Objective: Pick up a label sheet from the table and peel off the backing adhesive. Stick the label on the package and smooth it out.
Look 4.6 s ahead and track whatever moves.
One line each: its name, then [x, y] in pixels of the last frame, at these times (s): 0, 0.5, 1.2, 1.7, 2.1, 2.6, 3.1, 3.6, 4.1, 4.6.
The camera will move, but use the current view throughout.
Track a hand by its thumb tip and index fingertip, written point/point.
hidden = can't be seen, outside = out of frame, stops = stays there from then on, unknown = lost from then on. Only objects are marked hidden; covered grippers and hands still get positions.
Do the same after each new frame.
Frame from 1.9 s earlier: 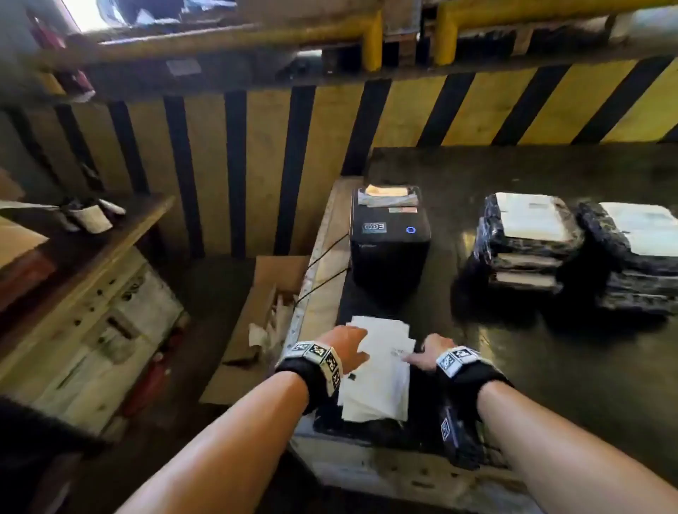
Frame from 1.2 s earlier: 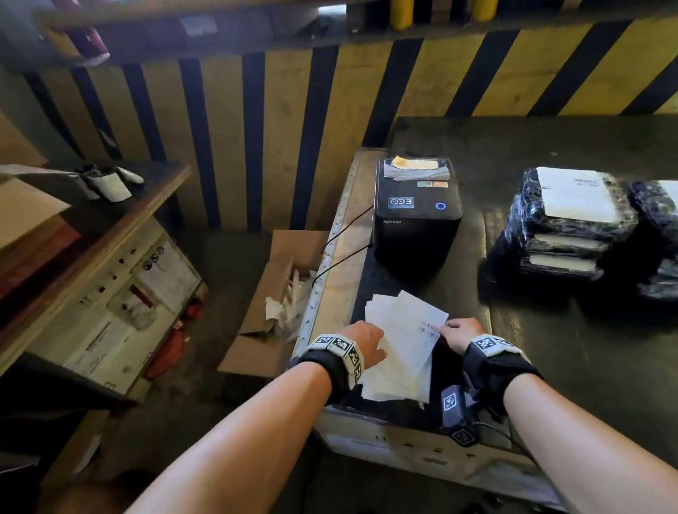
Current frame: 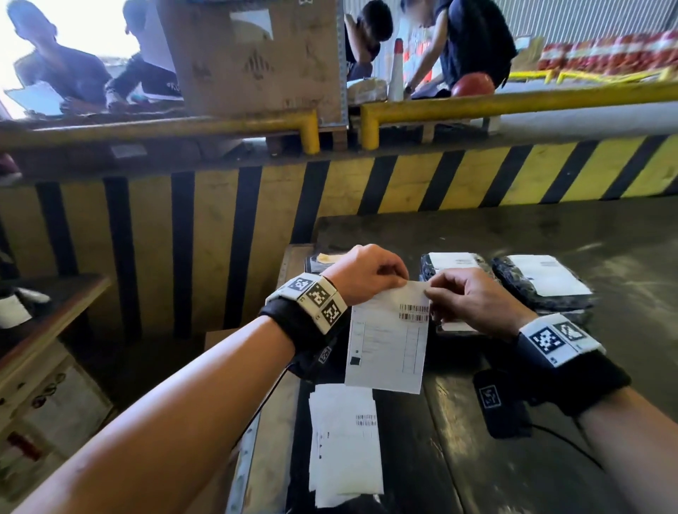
white shipping label: [389, 337] [411, 320] [486, 263] [457, 256] [422, 271] [400, 283] [356, 269] [329, 284] [385, 300] [445, 266]
label backing paper: hidden hidden hidden hidden hidden [417, 304] [451, 275] [420, 322] [407, 380] [407, 380]
left hand: [403, 277]/[405, 280] [428, 268]/[431, 270] [470, 211]/[456, 221] [433, 214]/[432, 219] [405, 230]/[407, 231] [382, 258]/[386, 259] [309, 265]/[314, 265] [321, 248]/[326, 243] [364, 260]/[367, 266] [427, 225]/[424, 239]
right hand: [424, 289]/[424, 296] [455, 275]/[451, 285] [459, 219]/[456, 234] [434, 218]/[430, 225] [422, 225]/[422, 229] [409, 261]/[409, 261] [488, 259]/[492, 265] [420, 300]/[421, 296] [415, 315]/[413, 316] [442, 262]/[441, 263]

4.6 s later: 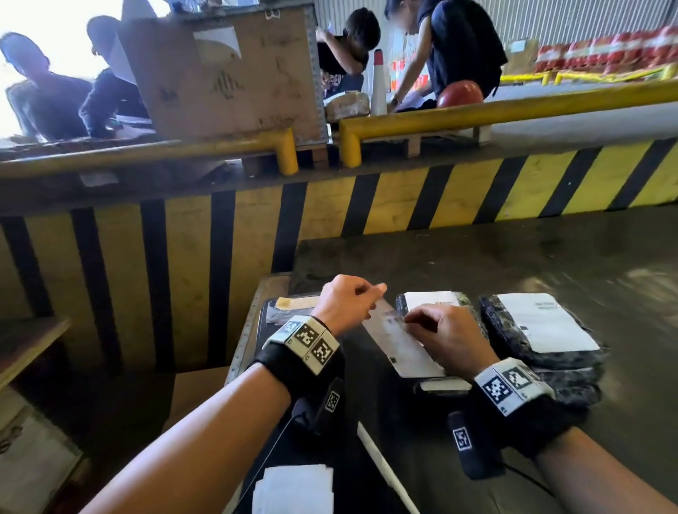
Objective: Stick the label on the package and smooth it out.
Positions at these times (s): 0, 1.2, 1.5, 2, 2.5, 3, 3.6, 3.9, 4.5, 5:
white shipping label: [398, 341] [441, 305] [438, 310] [436, 317] [435, 319] [433, 319] [436, 318] stops
left hand: [382, 279]/[380, 295] [418, 298]/[414, 289] [414, 305]/[410, 296] [411, 308]/[406, 296] [429, 334]/[423, 312] [432, 335]/[422, 317] [425, 342]/[421, 319] [425, 350]/[421, 322] [424, 353]/[420, 322] [423, 357]/[419, 323]
right hand: [403, 326]/[402, 327] [463, 295]/[463, 291] [458, 301]/[458, 297] [461, 309]/[457, 302] [432, 308]/[427, 303] [423, 310]/[420, 306] [449, 317]/[439, 304] [425, 316]/[421, 318] [435, 320]/[426, 314] [436, 326]/[427, 312]

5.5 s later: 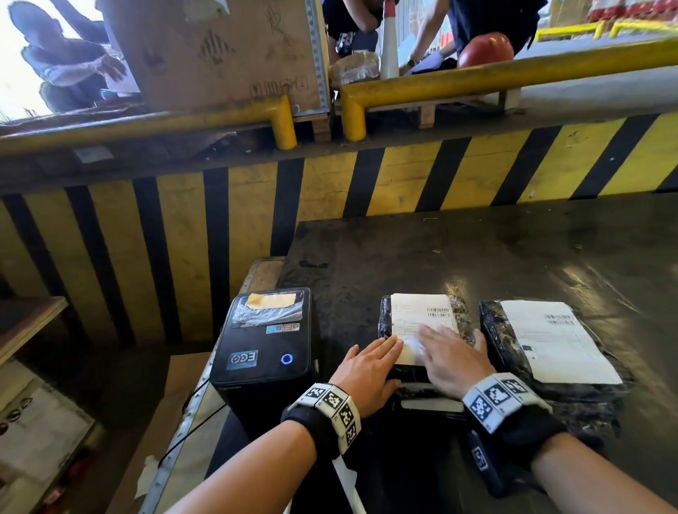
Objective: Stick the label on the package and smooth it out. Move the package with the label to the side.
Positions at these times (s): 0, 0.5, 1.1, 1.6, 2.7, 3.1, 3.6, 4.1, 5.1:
right hand: [418, 345]/[413, 328] [417, 351]/[411, 334] [437, 374]/[430, 344] [431, 388]/[421, 347] unknown

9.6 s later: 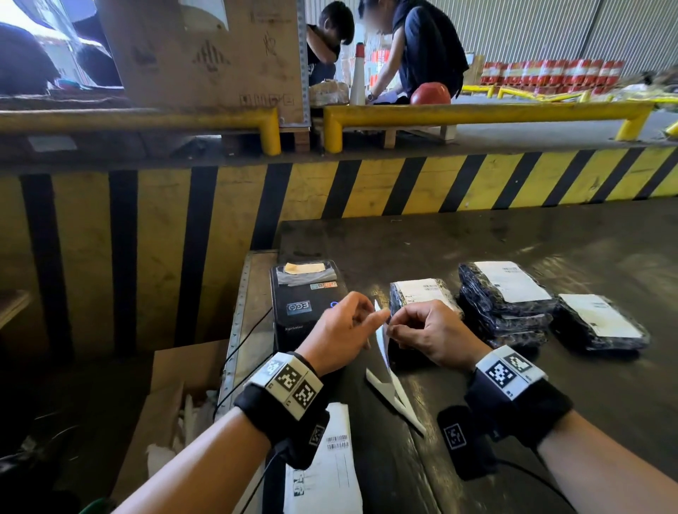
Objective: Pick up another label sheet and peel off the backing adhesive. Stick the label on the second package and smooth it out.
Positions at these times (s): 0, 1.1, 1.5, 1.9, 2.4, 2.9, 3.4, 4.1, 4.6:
white shipping label: [388, 358] [379, 370] [319, 319] [298, 334] [304, 370] [318, 371] [393, 326] [437, 268] [435, 279]
label backing paper: hidden [394, 371] [391, 322] [431, 319] [415, 405] [392, 423] [369, 429] stops
left hand: [386, 310]/[374, 314] [349, 321]/[357, 320] [277, 311]/[283, 309] [250, 316]/[257, 317] [283, 333]/[290, 333] [292, 332]/[300, 328] [360, 281]/[365, 283] [411, 268]/[408, 267] [414, 285]/[413, 269]
right hand: [387, 330]/[388, 333] [378, 335]/[379, 332] [420, 326]/[421, 319] [456, 299]/[458, 292] [393, 379]/[392, 373] [389, 393]/[385, 386] [389, 320]/[390, 315] [453, 259]/[450, 251] [453, 279]/[448, 270]

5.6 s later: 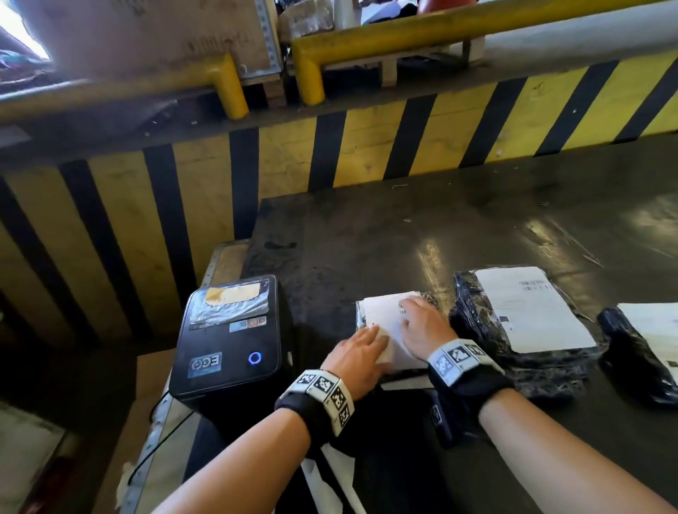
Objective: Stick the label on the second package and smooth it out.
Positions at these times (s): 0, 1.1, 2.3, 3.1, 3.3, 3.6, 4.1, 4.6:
left hand: [389, 361]/[386, 329] [387, 375]/[385, 336] [374, 396]/[379, 346] [372, 402]/[376, 346] stops
right hand: [404, 318]/[399, 307] [383, 318]/[379, 309] [403, 328]/[402, 328] [406, 350]/[395, 327] [414, 343]/[407, 331] [399, 353]/[395, 333] [395, 356]/[390, 337] [397, 355]/[391, 337]

